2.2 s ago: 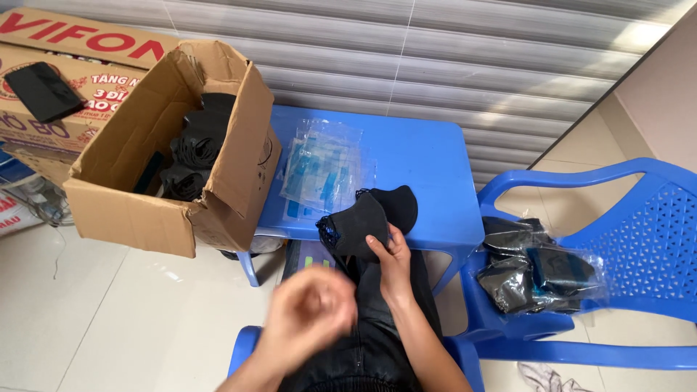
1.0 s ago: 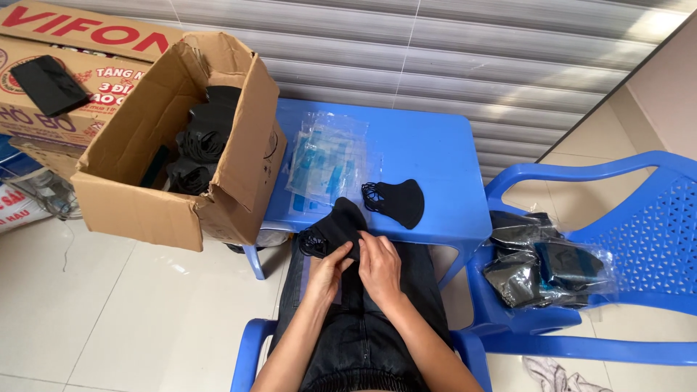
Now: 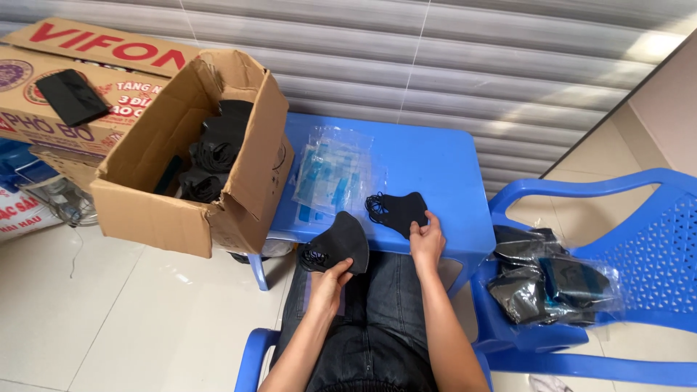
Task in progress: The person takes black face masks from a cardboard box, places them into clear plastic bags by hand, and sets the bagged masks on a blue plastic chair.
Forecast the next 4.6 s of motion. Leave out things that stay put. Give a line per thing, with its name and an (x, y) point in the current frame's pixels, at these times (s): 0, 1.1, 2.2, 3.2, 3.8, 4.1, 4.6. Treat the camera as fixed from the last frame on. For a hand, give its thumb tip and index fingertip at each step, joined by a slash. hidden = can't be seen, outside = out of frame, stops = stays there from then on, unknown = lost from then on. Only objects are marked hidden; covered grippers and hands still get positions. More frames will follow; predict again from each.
black face mask: hidden hidden (398, 196) (397, 208) (396, 219) stops
right hand: (417, 223)/(426, 214) (369, 237)/(369, 218) (405, 215)/(410, 213) (412, 223)/(419, 212) (368, 260)/(375, 235) (367, 261)/(368, 245) (378, 239)/(382, 234)

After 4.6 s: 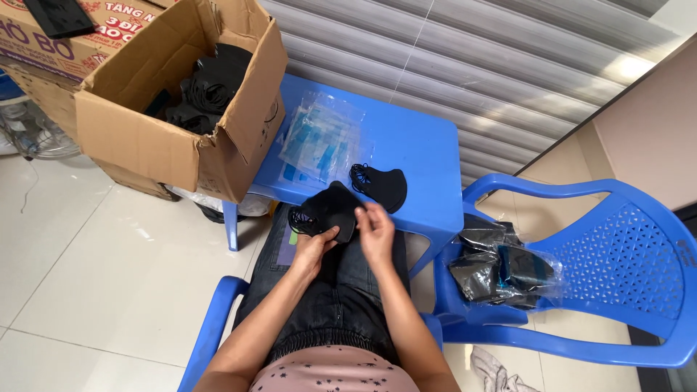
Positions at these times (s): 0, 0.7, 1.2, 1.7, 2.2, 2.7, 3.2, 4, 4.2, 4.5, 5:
right hand: (361, 210)/(365, 205) (391, 196)/(402, 191) (392, 199)/(401, 192) (366, 206)/(364, 197) (354, 213)/(356, 196) (349, 216)/(352, 197) (347, 216)/(348, 210) (393, 201)/(405, 194) (393, 201)/(406, 193) (393, 203)/(408, 191) (351, 220)/(360, 198)

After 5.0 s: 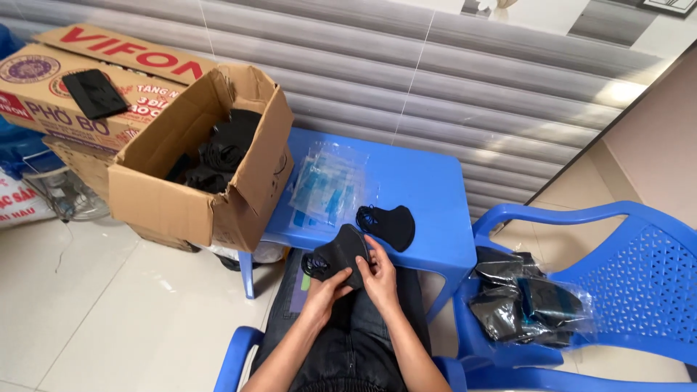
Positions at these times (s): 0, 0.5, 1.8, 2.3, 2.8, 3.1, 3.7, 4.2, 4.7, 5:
black face mask: hidden hidden (387, 210) (392, 221) stops
left hand: (352, 268)/(338, 261) (354, 269)/(343, 266) (341, 268)/(336, 262) (344, 268)/(338, 260) (352, 273)/(346, 261) (357, 275)/(354, 268) (351, 269)/(347, 261) (351, 264)/(346, 261) (354, 269)/(349, 264) (352, 266)/(342, 260)
right hand: (359, 258)/(366, 237) (360, 262)/(364, 238) (396, 230)/(400, 227) (406, 233)/(414, 226) (370, 246)/(376, 231) (364, 257)/(368, 236) (362, 258)/(363, 253) (361, 258)/(360, 237) (361, 257)/(362, 245) (357, 262)/(355, 254)

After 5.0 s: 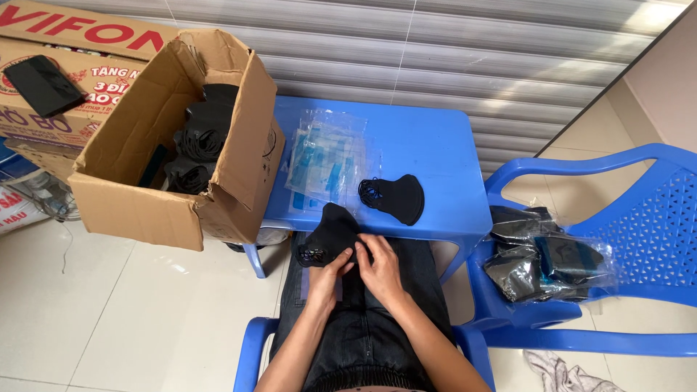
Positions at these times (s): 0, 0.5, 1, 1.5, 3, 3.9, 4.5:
stack of black face masks: (329, 236) (327, 237) (331, 237) (339, 237) (325, 236) (329, 236) (344, 238)
left hand: (354, 248)/(342, 241) (347, 249)/(332, 243) (352, 250)/(339, 243) (359, 250)/(347, 247) (345, 248)/(332, 239) (348, 247)/(335, 240) (364, 251)/(356, 255)
right hand: (358, 245)/(355, 237) (407, 202)/(415, 198) (405, 207)/(415, 196) (383, 212)/(383, 203) (406, 206)/(412, 202) (409, 211)/(415, 199) (365, 230)/(366, 208)

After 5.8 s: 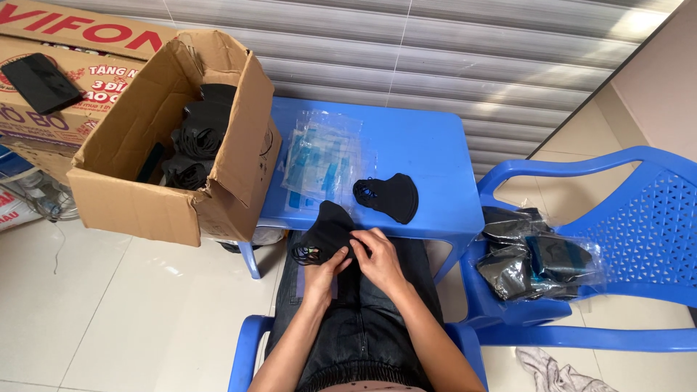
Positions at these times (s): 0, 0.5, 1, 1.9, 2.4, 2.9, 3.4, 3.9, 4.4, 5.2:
stack of black face masks: (325, 234) (325, 230) (333, 230) (346, 242) (343, 242) (328, 232) (329, 232) (335, 231) (339, 234) (328, 230)
right hand: (353, 242)/(350, 235) (388, 212)/(394, 209) (408, 205)/(417, 197) (365, 227)/(364, 203) (360, 228)/(359, 221) (356, 234)/(352, 229) (402, 203)/(413, 196) (402, 206)/(417, 193) (366, 219)/(362, 205) (354, 239)/(345, 233)

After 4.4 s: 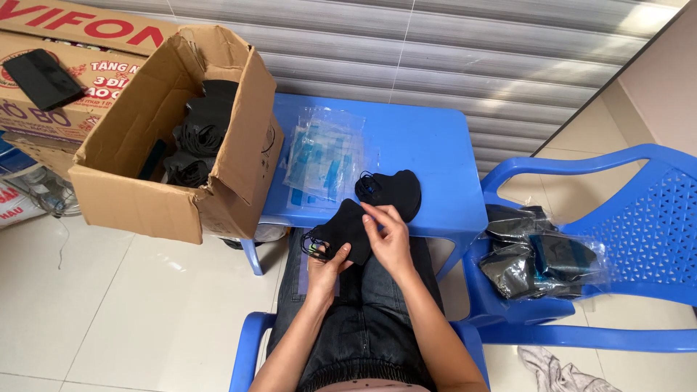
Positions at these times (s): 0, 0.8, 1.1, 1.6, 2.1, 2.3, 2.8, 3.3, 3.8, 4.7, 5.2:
black face mask: hidden hidden (378, 183) (392, 192) (391, 191) (392, 193) (392, 193) (392, 193) hidden hidden hidden
left hand: (350, 241)/(340, 250) (345, 241)/(337, 242) (342, 241)/(335, 242) (345, 242)/(338, 242) (349, 243)/(335, 239) (344, 248)/(336, 246) (351, 257)/(346, 252) (345, 252)/(343, 247) (335, 246)/(326, 243) (342, 242)/(336, 241) (343, 241)/(338, 243)
right hand: (366, 217)/(362, 203) (354, 237)/(346, 231) (389, 202)/(393, 196) (404, 203)/(417, 194) (402, 204)/(419, 191) (383, 212)/(386, 203) (363, 224)/(364, 204) (357, 230)/(356, 218) (400, 193)/(405, 188) (398, 199)/(402, 191) (352, 228)/(349, 220)

